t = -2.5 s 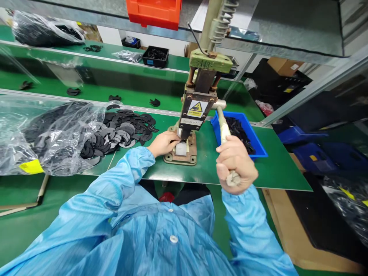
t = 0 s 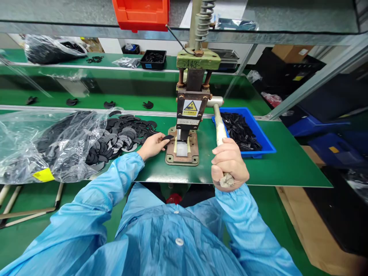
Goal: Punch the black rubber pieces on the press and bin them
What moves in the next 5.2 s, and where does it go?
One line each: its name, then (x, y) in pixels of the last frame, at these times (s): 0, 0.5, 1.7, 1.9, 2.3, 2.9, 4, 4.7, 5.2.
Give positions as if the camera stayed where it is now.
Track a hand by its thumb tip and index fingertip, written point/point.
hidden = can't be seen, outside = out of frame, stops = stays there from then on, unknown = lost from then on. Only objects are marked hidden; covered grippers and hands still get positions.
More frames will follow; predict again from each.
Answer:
tape-wrapped press lever: (221, 134) (221, 134) (220, 133) (220, 133) (220, 133) (219, 133) (256, 113) (268, 87) (268, 87)
black rubber crescent: (168, 138) (178, 140) (178, 141) (178, 141) (178, 141) (178, 141) (179, 140) (176, 162) (179, 167)
black rubber crescent: hidden hidden (156, 132) (157, 132) (163, 133) (173, 135) (175, 141) (171, 160) (180, 160)
left hand: (171, 140)/(166, 140) (183, 138)/(175, 139) (153, 134)/(157, 128) (153, 135)/(158, 130) (160, 134)/(161, 134) (176, 140)/(173, 138) (180, 139)/(173, 141) (173, 155)/(168, 154) (181, 158)/(170, 163)
right hand: (213, 165)/(215, 170) (212, 165)/(216, 171) (214, 164)/(216, 169) (214, 164)/(216, 170) (214, 164)/(216, 170) (214, 163)/(216, 170) (244, 132)/(269, 99) (180, 163)/(180, 162) (182, 168)/(181, 168)

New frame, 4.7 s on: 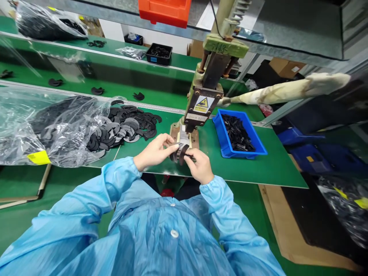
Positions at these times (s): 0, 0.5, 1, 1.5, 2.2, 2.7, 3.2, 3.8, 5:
black rubber crescent: (182, 154) (185, 159) (168, 127) (161, 101) stops
black rubber crescent: (177, 153) (185, 153) (167, 127) hidden hidden hidden hidden hidden hidden
small black plastic strip: hidden hidden hidden hidden hidden hidden (243, 141) (182, 167) (184, 135)
left hand: (180, 147)/(174, 147) (186, 151)/(175, 155) (170, 123)/(164, 128) (170, 111)/(167, 109) (167, 152)/(165, 149) (167, 150)/(165, 152) (168, 151)/(165, 153) (168, 153)/(166, 154) (179, 138)/(183, 138)
right hand: (185, 156)/(184, 155) (186, 161)/(185, 161) (202, 160)/(202, 153) (216, 167)/(214, 163) (245, 139)/(249, 137) unknown

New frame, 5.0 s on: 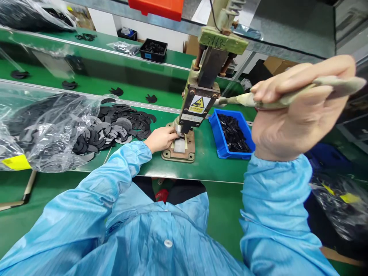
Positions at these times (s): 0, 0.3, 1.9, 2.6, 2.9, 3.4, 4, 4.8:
tape-wrapped press lever: (285, 96) (227, 130) (224, 133) stops
black rubber crescent: hidden hidden (164, 132) (175, 131) (174, 139) (174, 140) (176, 138) (180, 137)
left hand: (174, 139)/(179, 138) (175, 139)/(179, 140) (166, 134)/(165, 132) (181, 136)/(174, 134) (182, 138)/(177, 135) (183, 137)/(177, 136) (184, 135)/(178, 136) (148, 112)/(148, 110)
right hand: (344, 83)/(289, 77) (223, 158)/(227, 165) (217, 163)/(219, 168) (214, 162)/(217, 167) unknown

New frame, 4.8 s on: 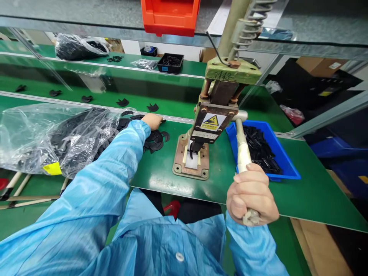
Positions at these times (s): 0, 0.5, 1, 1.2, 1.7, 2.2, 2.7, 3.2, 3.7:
tape-wrapped press lever: (242, 154) (242, 154) (241, 154) (241, 153) (241, 153) (320, 115) (317, 114) stops
black rubber crescent: (191, 151) (191, 151) (191, 151) (191, 151) (191, 151) (192, 149) (194, 175) (193, 178) (188, 181)
black rubber crescent: (162, 121) (170, 144) (182, 144) (184, 144) (183, 149) (184, 150) (182, 168) (183, 179) (187, 172)
left hand: (161, 123)/(161, 122) (170, 145)/(172, 142) (186, 148)/(180, 150) (188, 149)/(183, 150) (190, 150)/(183, 151) (188, 149)/(184, 152) (189, 174)/(182, 176) (192, 178)/(183, 179) (187, 178)/(179, 177)

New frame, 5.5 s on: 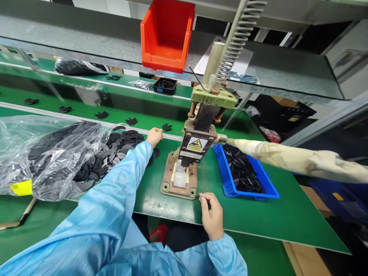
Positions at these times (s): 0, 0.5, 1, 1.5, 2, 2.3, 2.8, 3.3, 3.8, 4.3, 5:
tape-wrapped press lever: (293, 159) (293, 159) (293, 159) (293, 159) (293, 159) (293, 159) (293, 159) (251, 172) (224, 181) (223, 177) (223, 176)
small black plastic strip: hidden hidden (240, 182) (245, 176) (181, 213) (178, 215) (181, 202) (180, 167) (179, 168) hidden hidden
black rubber crescent: hidden hidden hidden hidden hidden hidden hidden hidden hidden (152, 161) (166, 150)
left hand: (166, 128)/(164, 132) (161, 182)/(155, 190) (163, 184)/(155, 191) (162, 181)/(155, 188) (178, 220)/(182, 210) (177, 217)/(175, 217) (176, 207)/(177, 198) (175, 169)/(177, 170) (176, 171)/(179, 173) unknown
right hand: (204, 200)/(200, 198) (233, 185)/(229, 182) (237, 182)/(242, 179) (242, 176)/(241, 173) (189, 211)/(189, 211) (182, 215)/(182, 214) (189, 210)/(188, 201) unknown

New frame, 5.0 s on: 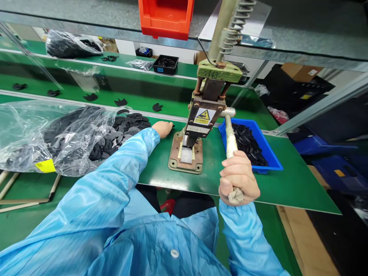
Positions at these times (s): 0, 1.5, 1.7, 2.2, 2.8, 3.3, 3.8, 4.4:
black rubber crescent: (173, 126) (184, 145) stops
black rubber crescent: hidden hidden hidden hidden (158, 133) (180, 139) (180, 140) (179, 145)
left hand: (166, 131)/(169, 128) (188, 146)/(185, 144) (188, 146)/(186, 145) (156, 136)/(162, 133) (155, 135)/(156, 134) (183, 143)/(178, 144) (183, 145)/(177, 145) (186, 147)/(181, 147)

